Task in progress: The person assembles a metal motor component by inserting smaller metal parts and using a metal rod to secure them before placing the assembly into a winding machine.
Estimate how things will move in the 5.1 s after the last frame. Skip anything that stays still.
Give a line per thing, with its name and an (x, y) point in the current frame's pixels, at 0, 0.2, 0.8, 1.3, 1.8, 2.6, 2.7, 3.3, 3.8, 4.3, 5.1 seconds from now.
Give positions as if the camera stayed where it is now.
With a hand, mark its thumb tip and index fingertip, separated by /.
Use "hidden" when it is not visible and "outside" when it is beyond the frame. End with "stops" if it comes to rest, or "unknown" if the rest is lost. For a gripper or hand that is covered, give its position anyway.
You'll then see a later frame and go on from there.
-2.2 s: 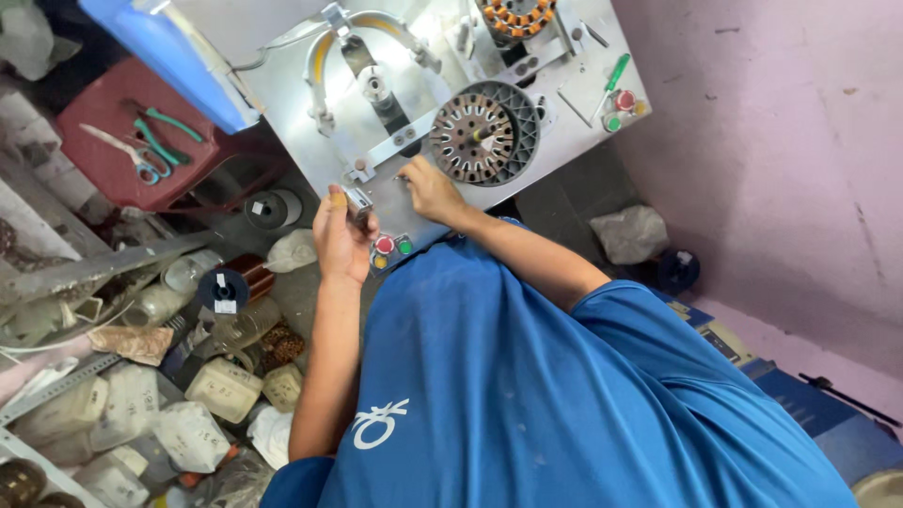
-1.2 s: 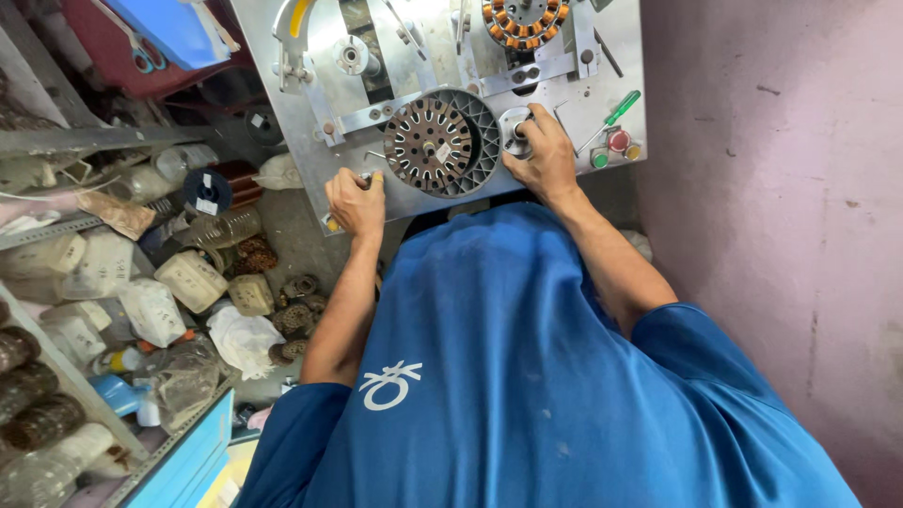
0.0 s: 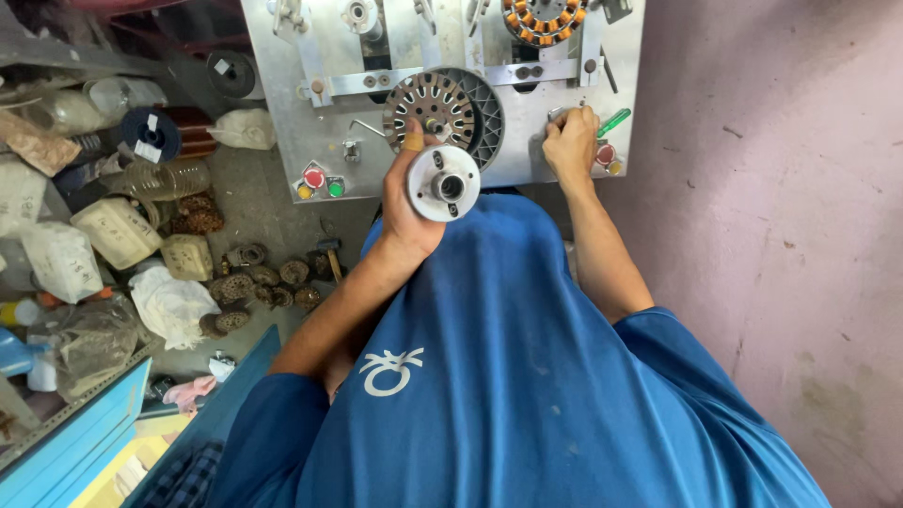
round flanged metal motor component: (443, 183) (381, 181) (203, 227) (273, 247) (199, 206) (242, 209) (277, 233) (303, 205) (292, 246) (395, 211) (494, 198)
small forked metal insert: (351, 150) (351, 150) (351, 150) (351, 150) (351, 150) (351, 150) (351, 150) (351, 150) hidden hidden (433, 134)
long metal hex key: (581, 107) (573, 99) (410, 147) (406, 186) (387, 190) (431, 198) (437, 199) (475, 205) (479, 195) (539, 180) hidden
left hand: (406, 124)/(429, 145) (405, 120)/(435, 137) (367, 114)/(412, 139) (419, 146)/(445, 173) (326, 85)/(370, 117) (367, 83)/(406, 118) (406, 97)/(426, 141) (391, 105)/(426, 115) (425, 84)/(453, 98) (477, 146)/(469, 74) (429, 153)/(440, 119)
right hand: (550, 124)/(558, 124) (565, 102)/(573, 100) (446, 157)/(413, 141) (452, 195)/(412, 192) (424, 186)/(399, 175) (431, 197)/(406, 188) (429, 215)/(409, 206) (459, 198)/(469, 186) (419, 196)/(470, 148) (500, 179)/(514, 134) (567, 198)/(514, 146)

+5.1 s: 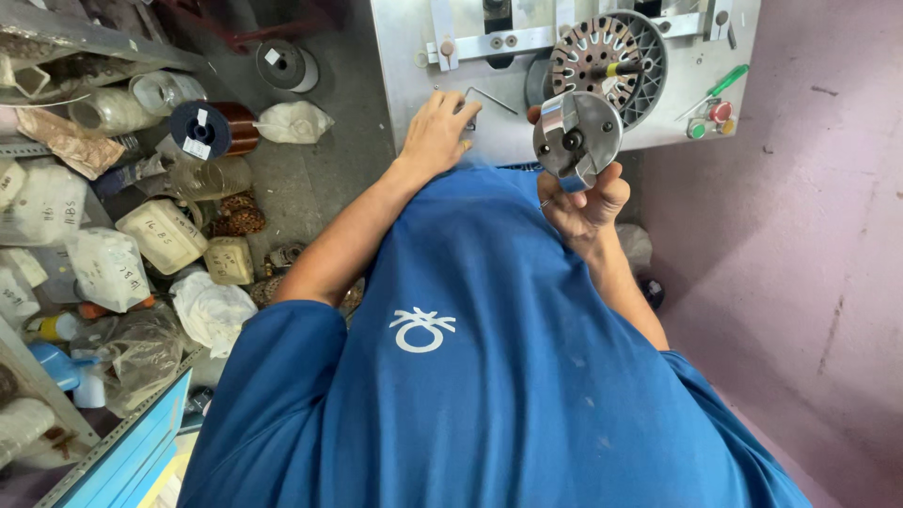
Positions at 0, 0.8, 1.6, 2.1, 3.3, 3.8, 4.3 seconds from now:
round flanged metal motor component: (577, 138) (739, 196) (773, 158) (781, 139) (818, 124) (828, 119) (837, 120)
small forked metal insert: (468, 127) hidden (609, 94) (795, 160) (790, 120) (844, 116) (862, 118)
long metal hex key: hidden hidden (786, 186) (817, 153) (875, 151) (878, 149) (885, 148)
left hand: (466, 145)/(476, 110) (585, 189)/(571, 176) (621, 95)/(614, 92) (817, 136)/(793, 144) (817, 113)/(779, 96) (872, 141)/(840, 102) (881, 143)/(863, 109)
right hand: (619, 170)/(559, 124) (772, 238)/(729, 174) (813, 186)/(772, 152) (815, 163)/(782, 129) (849, 154)/(823, 125) (864, 148)/(833, 122) (871, 150)/(838, 121)

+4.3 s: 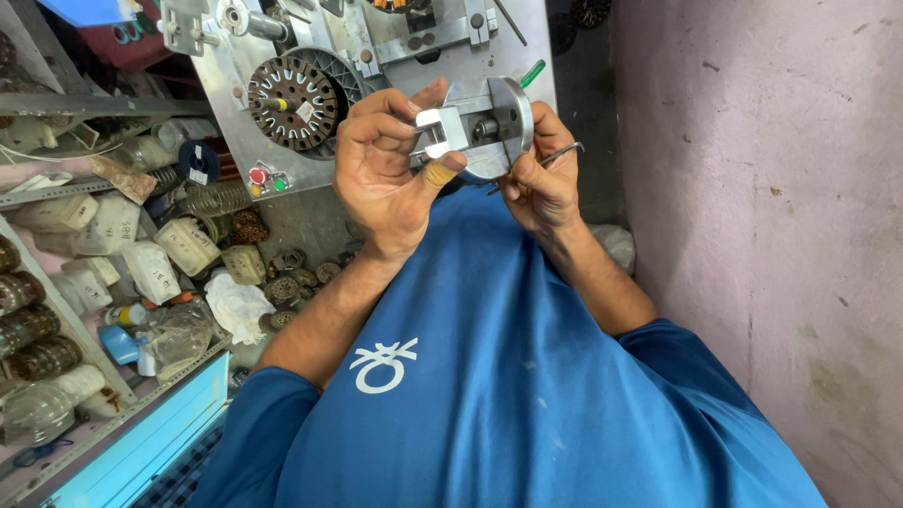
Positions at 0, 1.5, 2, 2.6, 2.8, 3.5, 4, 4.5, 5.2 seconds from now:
round flanged metal motor component: (492, 127) (478, 137) (428, 133) (273, 151) (312, 155) (297, 160) stops
small forked metal insert: (442, 131) (448, 149) (411, 147) hidden hidden hidden hidden hidden hidden
long metal hex key: (560, 152) (585, 188) (528, 148) (265, 163) (263, 82) (147, 194) (136, 184) (180, 209) (183, 210)
left hand: (460, 157)/(409, 126) (445, 150)/(428, 105) (415, 151)/(395, 85) (287, 161)/(311, 105) (284, 171)/(307, 111) (266, 168)/(285, 112) (265, 173)/(280, 111) (266, 172)/(283, 115) (267, 170)/(289, 112)
right hand: (527, 158)/(513, 125) (488, 191)/(510, 139) (453, 184)/(474, 126) (230, 201)/(254, 131) (262, 117)/(268, 68) (150, 175)/(118, 151) (126, 181)/(142, 178) (171, 166)/(161, 184) (170, 199)/(187, 191)

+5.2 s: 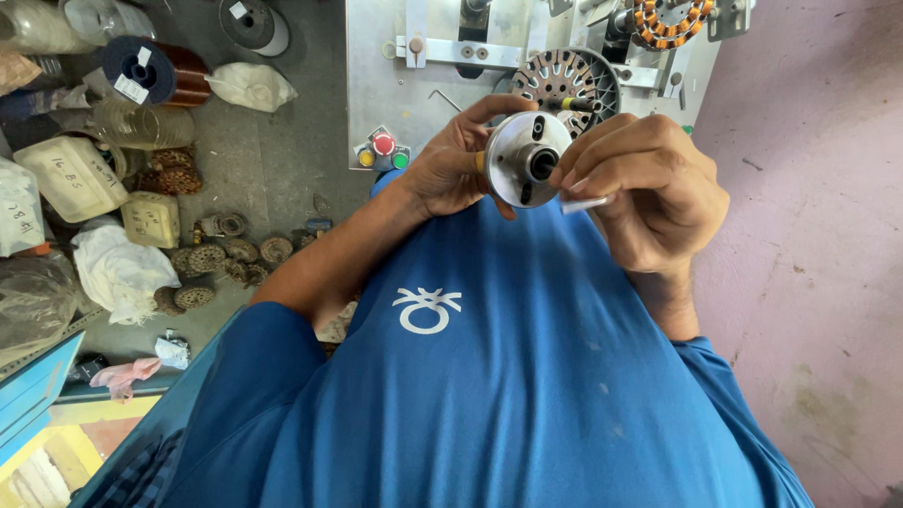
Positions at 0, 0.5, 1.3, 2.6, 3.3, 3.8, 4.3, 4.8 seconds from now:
round flanged metal motor component: (529, 159) (529, 167) (533, 168) (529, 159) (514, 116) (507, 118) (521, 126) (491, 130)
long metal hex key: (578, 202) (615, 201) (606, 224) (569, 161) (557, 124) (609, 111) (579, 106) (533, 130)
left hand: (491, 155)/(530, 102) (490, 161)/(534, 109) (496, 165)/(537, 115) (497, 160)/(539, 105) (492, 111)/(510, 60) (499, 126)/(509, 63) (514, 129)/(510, 38) (477, 80)/(506, 81)
right hand: (581, 187)/(587, 182) (587, 212)/(583, 184) (575, 209)/(584, 188) (577, 148)/(578, 147) (564, 126)/(570, 121) (570, 136)/(583, 110) (552, 138)/(567, 117) (534, 143)/(546, 108)

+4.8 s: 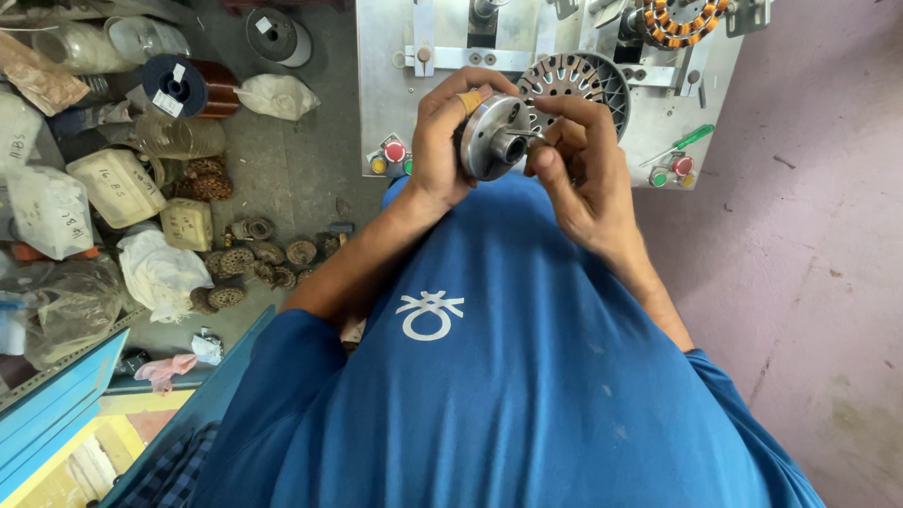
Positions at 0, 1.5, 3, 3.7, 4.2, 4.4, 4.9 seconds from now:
round flanged metal motor component: (495, 137) (473, 101) (459, 61) (573, 131) (593, 141) (614, 137) (760, 124)
small forked metal insert: hidden hidden hidden hidden (555, 140) (578, 135) (738, 89)
long metal hex key: (536, 137) (492, 156) (502, 129) (607, 118) (636, 131) (652, 135) (799, 164)
left hand: (480, 88)/(509, 88) (441, 47)/(476, 47) (477, 45)/(460, 15) (592, 126)/(587, 40) (597, 152)/(597, 61) (619, 147)/(615, 56) (779, 155)/(762, 51)
right hand: (537, 150)/(549, 114) (502, 155)/(490, 144) (512, 121)/(495, 115) (600, 138)/(599, 128) (620, 155)/(628, 144) (637, 156)/(644, 148) (730, 163)/(860, 121)

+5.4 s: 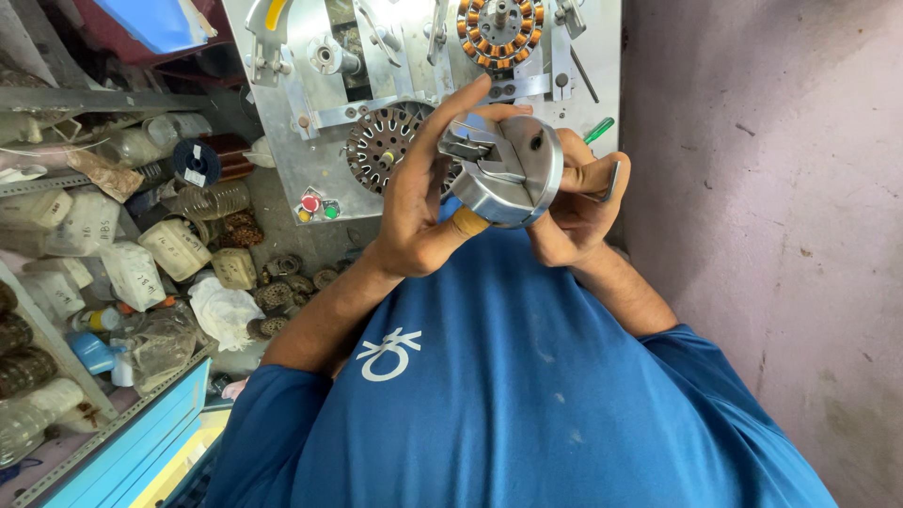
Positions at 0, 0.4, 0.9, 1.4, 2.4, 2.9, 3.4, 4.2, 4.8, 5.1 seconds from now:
round flanged metal motor component: (508, 169) (525, 171) (514, 149) (506, 156) (420, 119) (421, 132) (419, 95) (398, 92) (467, 186) (462, 177)
small forked metal insert: (467, 143) (481, 135) (491, 103) (501, 159) (414, 111) (414, 123) (406, 87) (389, 97) hidden hidden
long metal hex key: (607, 189) (604, 184) (596, 169) (572, 144) (534, 132) (534, 132) (534, 132) (534, 132) hidden hidden
flat wooden block: hidden hidden hidden hidden hidden hidden hidden (570, 162) (523, 177) (521, 175)
left hand: (498, 216)/(473, 91) (513, 208)/(489, 74) (535, 211)/(488, 57) (471, 188)/(502, 106) (352, 39)/(456, 65) (349, 68)/(458, 66) (331, 69)/(425, 18) (310, 99)/(401, 28) (466, 260)/(509, 32) (438, 240)/(515, 28)
right hand: (520, 204)/(626, 156) (517, 218)/(565, 160) (514, 205)/(586, 145) (531, 206)/(539, 145) (519, 112)/(520, 100) outside unknown

